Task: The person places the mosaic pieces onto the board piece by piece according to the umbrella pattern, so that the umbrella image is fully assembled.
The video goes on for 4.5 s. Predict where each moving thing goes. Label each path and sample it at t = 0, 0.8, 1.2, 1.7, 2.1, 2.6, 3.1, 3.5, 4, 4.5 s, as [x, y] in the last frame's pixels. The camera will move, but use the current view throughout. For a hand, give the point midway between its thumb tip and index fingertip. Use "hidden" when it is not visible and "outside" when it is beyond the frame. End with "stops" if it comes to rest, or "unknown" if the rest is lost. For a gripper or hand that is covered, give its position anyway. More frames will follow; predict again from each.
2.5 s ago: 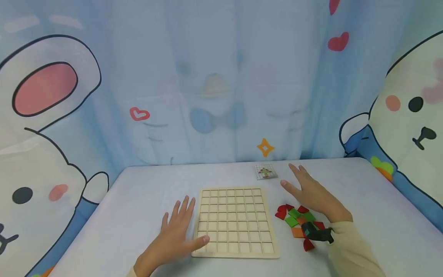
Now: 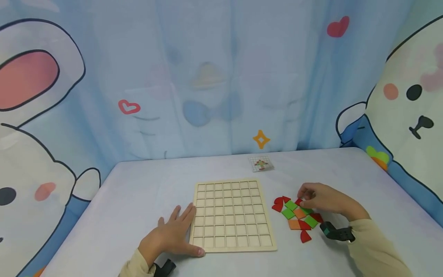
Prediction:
small red triangle tile: [287, 199] [287, 199] [287, 199] [287, 199] [287, 199] [287, 199] [287, 194] [273, 186] [242, 181] [228, 187]
right hand: [308, 199] [314, 197] [310, 199] [310, 200] [309, 197] [295, 197] [294, 195] [282, 183] [253, 176] [241, 182]

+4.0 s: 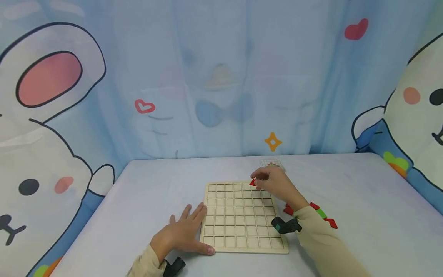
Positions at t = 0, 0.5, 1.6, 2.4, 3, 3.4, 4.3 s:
small red triangle tile: [253, 183] [239, 188] [237, 196] stops
right hand: [264, 178] [251, 184] [249, 191] [267, 182] [302, 197] [300, 196] [298, 200]

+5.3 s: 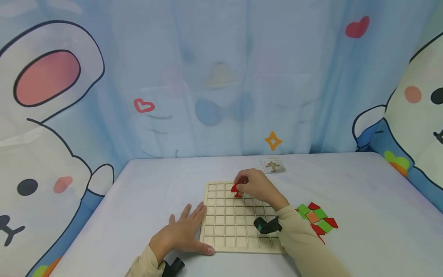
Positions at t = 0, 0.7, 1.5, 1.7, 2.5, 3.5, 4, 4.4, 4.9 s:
red quarter-circle tile: [235, 189] [229, 202] stops
green square tile: [304, 209] [304, 209] [304, 209] [304, 209] [304, 209] [302, 207] [286, 192] [270, 189] [249, 193]
right hand: [249, 185] [243, 197] [241, 198] [245, 191] [298, 192] [312, 204] [297, 189] [281, 185] [261, 189]

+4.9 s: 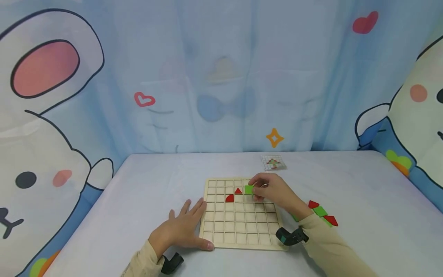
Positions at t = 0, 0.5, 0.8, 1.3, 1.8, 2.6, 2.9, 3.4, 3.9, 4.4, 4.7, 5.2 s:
green square tile: [249, 190] [240, 197] stops
red quarter-circle tile: [313, 205] [313, 205] [313, 205] [313, 205] [313, 205] hidden hidden [311, 204] [308, 202] [307, 191] [293, 184] [266, 183]
right hand: [261, 186] [253, 192] [253, 193] [252, 194] [253, 195] [277, 190] [296, 188] [317, 203] [316, 202] [313, 187] [301, 181] [276, 180]

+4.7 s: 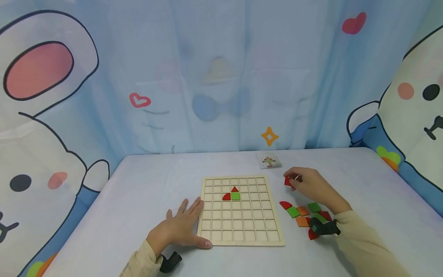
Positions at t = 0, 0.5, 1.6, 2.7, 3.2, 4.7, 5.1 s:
red quarter-circle tile: [288, 181] [262, 181] [244, 195] stops
red quarter-circle tile: [286, 205] [286, 205] [286, 205] [286, 205] [286, 205] [256, 190] [231, 193]
right hand: [296, 178] [272, 178] [256, 191] [258, 192] [278, 191] [266, 192] [242, 194]

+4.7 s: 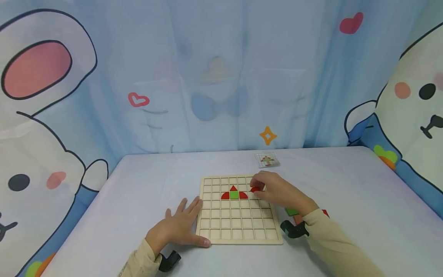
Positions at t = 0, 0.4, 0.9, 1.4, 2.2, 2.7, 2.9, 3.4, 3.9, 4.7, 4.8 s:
red quarter-circle tile: [255, 189] [230, 192] [217, 201] stops
green square tile: [292, 212] [292, 212] [292, 212] [292, 212] [292, 212] [292, 212] [292, 212] [292, 212] [292, 212] [285, 203] [284, 202]
right hand: [264, 191] [241, 193] [227, 201] [226, 202] [228, 203] [234, 200] [239, 198] [268, 190] [293, 200] stops

